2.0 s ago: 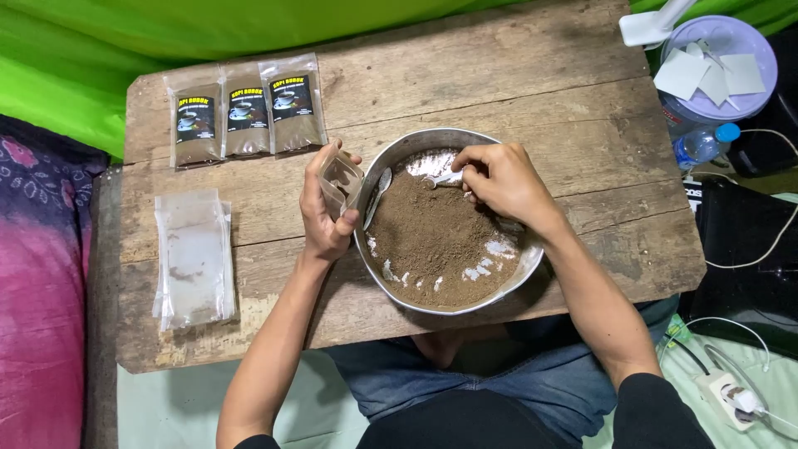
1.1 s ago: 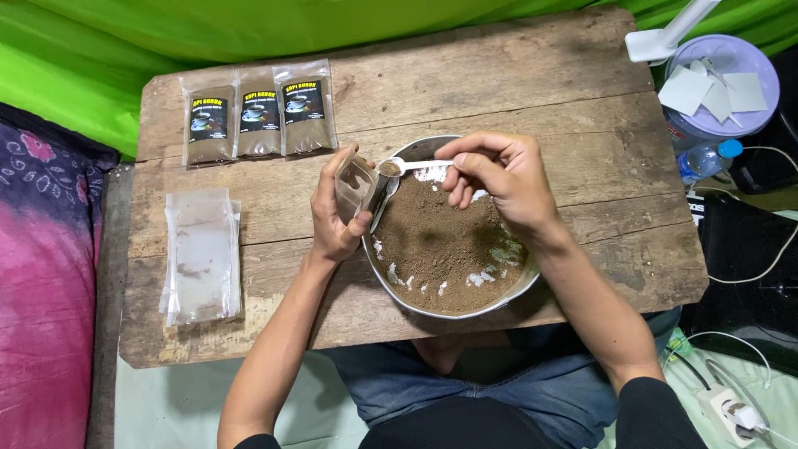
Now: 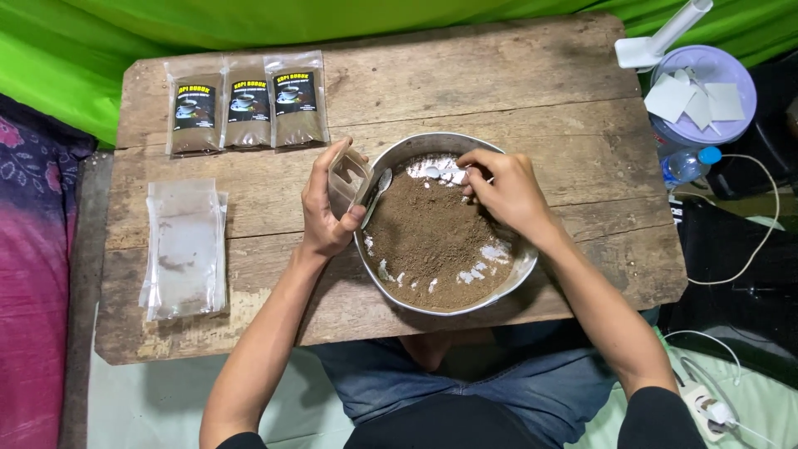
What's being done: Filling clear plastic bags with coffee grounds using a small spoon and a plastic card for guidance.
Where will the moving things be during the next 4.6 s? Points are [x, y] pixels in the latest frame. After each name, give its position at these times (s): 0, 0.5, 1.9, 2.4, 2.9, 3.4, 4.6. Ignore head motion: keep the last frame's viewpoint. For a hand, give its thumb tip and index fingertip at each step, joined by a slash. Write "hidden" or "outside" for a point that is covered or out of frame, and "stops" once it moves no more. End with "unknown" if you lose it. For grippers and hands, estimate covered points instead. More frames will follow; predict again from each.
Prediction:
clear plastic bag with coffee grounds: [349, 181] [350, 181] [355, 182] [327, 172] [328, 164] [319, 161] [328, 151]
small white plastic spoon: [459, 176] [449, 184] [381, 165] [420, 136] [437, 150] [438, 154] [436, 159]
left hand: [368, 210]/[349, 138] [370, 209]/[349, 138] [372, 211]/[353, 138] [342, 193]/[324, 124] [352, 184]/[305, 118] [349, 162]/[310, 117] [357, 165]/[318, 120]
right hand: [472, 173]/[457, 167] [471, 183]/[455, 180] [422, 187]/[404, 168] [461, 146]/[442, 131] [474, 155]/[458, 147] [475, 157]/[459, 150] [472, 158]/[456, 154]

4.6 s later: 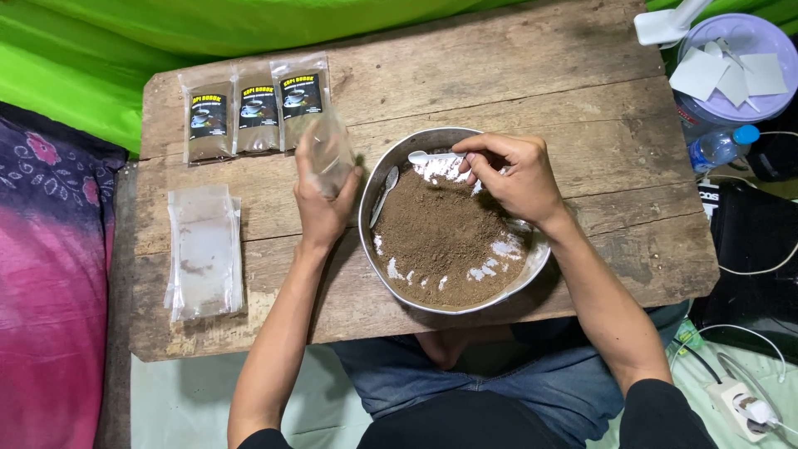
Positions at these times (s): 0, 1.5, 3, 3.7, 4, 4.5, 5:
clear plastic bag with coffee grounds: [329, 155] [327, 173] [331, 184] [319, 202] [412, 197] [456, 175] [467, 186]
small white plastic spoon: [436, 157] [450, 182] [463, 186] hidden hidden hidden hidden
left hand: [360, 167]/[317, 125] [352, 199]/[318, 127] [354, 210]/[330, 135] [249, 194]/[313, 99] [334, 192]/[425, 110] [461, 243]/[450, 227] [474, 262]/[459, 229]
right hand: [473, 154]/[456, 151] [471, 173]/[460, 174] [486, 171]/[475, 172] [451, 229]/[438, 212] [440, 254]/[436, 254] [474, 224]/[468, 237] [483, 240]/[483, 246]

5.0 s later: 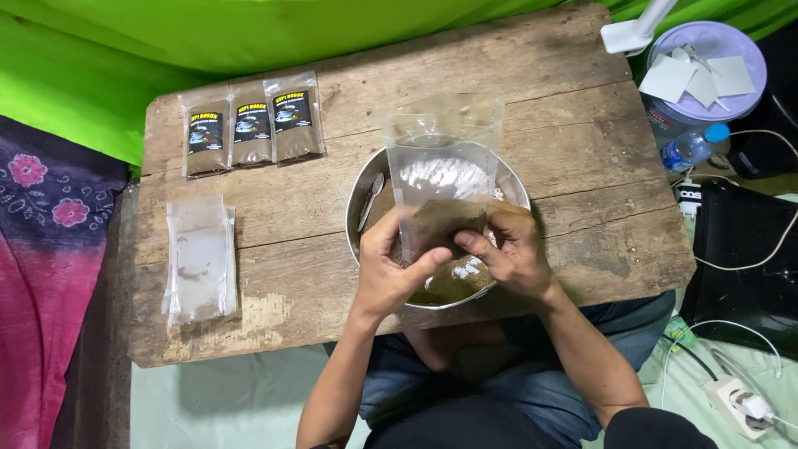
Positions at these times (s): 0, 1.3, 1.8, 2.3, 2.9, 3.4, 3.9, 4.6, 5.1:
clear plastic bag with coffee grounds: [443, 185] [433, 183] [438, 193] [437, 190] [426, 178] [410, 179] [413, 186] [412, 193] [365, 234]
left hand: [450, 253]/[436, 224] [455, 253]/[458, 240] [455, 256]/[448, 236] [450, 243]/[438, 225] [450, 253]/[438, 227] [438, 238]/[426, 217] [431, 237]/[427, 221] [422, 246]/[418, 231] [308, 263]/[344, 121]
right hand: [459, 234]/[461, 241] [458, 245]/[455, 246] [457, 242]/[455, 235] [453, 235]/[449, 226] [453, 228]/[452, 227] [447, 241]/[451, 240] [444, 234]/[442, 227] [446, 218]/[434, 219] [413, 256]/[398, 236]

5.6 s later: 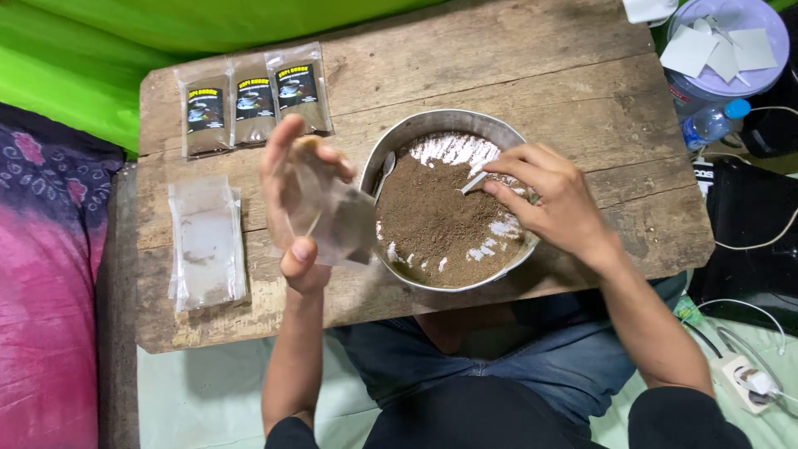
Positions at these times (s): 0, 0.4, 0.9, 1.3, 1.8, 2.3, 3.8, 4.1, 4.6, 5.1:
clear plastic bag with coffee grounds: [329, 210] [314, 174] [332, 166] [334, 173] stops
small white plastic spoon: [474, 182] [467, 184] [470, 177] [466, 173] [373, 146] [370, 152] [436, 149] [363, 144] [418, 130] [453, 151]
left hand: [320, 240]/[294, 120] [341, 186]/[297, 104] [356, 205]/[325, 118] [359, 204]/[327, 127] [363, 211]/[334, 131] stops
right hand: [488, 187]/[486, 173] [484, 175]/[477, 170] [490, 172]/[475, 170] [495, 157]/[484, 153] [418, 131]/[405, 119] [413, 166]/[401, 154] [453, 142]/[441, 137] [411, 141]/[391, 132] [459, 132]/[441, 127] [483, 149]/[470, 146]

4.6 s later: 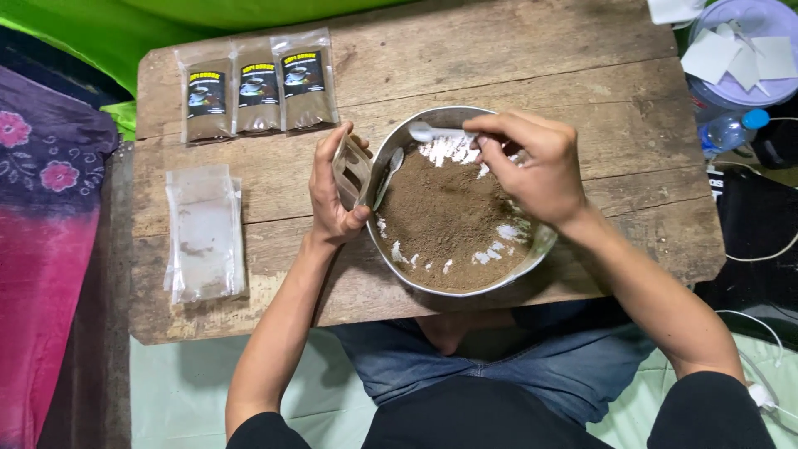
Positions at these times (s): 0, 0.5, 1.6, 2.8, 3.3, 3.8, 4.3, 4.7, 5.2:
small white plastic spoon: [443, 132] [470, 154] [422, 154] [370, 163] [405, 146] [441, 138] [459, 149] [468, 147] [455, 158]
right hand: [483, 136]/[465, 130] [500, 153]/[487, 148] [462, 140]/[447, 134] [416, 171]/[391, 164] [449, 172]/[431, 156] [474, 148]/[456, 143] [477, 155]/[462, 147] [478, 150]/[462, 144] [481, 149]/[468, 145]

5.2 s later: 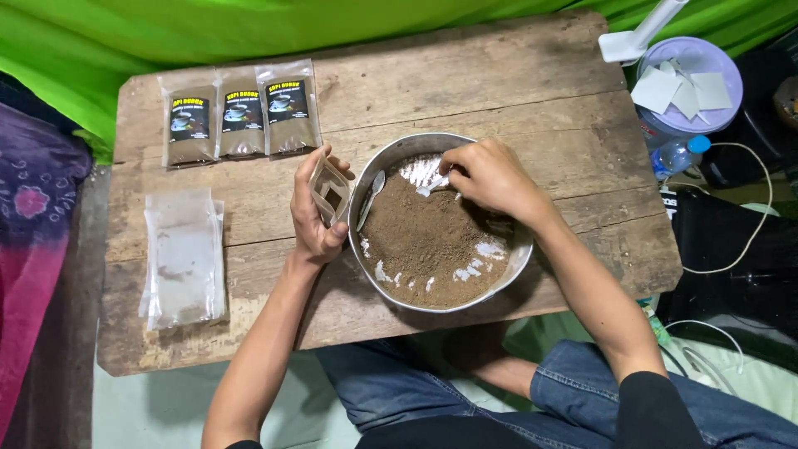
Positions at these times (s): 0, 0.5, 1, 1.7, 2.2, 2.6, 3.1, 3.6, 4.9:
small white plastic spoon: [435, 186] [440, 190] [386, 167] [348, 186] [348, 185] [346, 184] [347, 185] [347, 184] [355, 176]
right hand: [459, 178]/[447, 175] [460, 172]/[449, 173] [422, 157]/[407, 149] [387, 194]/[367, 186] [388, 202]/[370, 185] [388, 200]/[368, 184] [391, 196]/[368, 177] [391, 196]/[368, 180] [400, 192]/[379, 172]

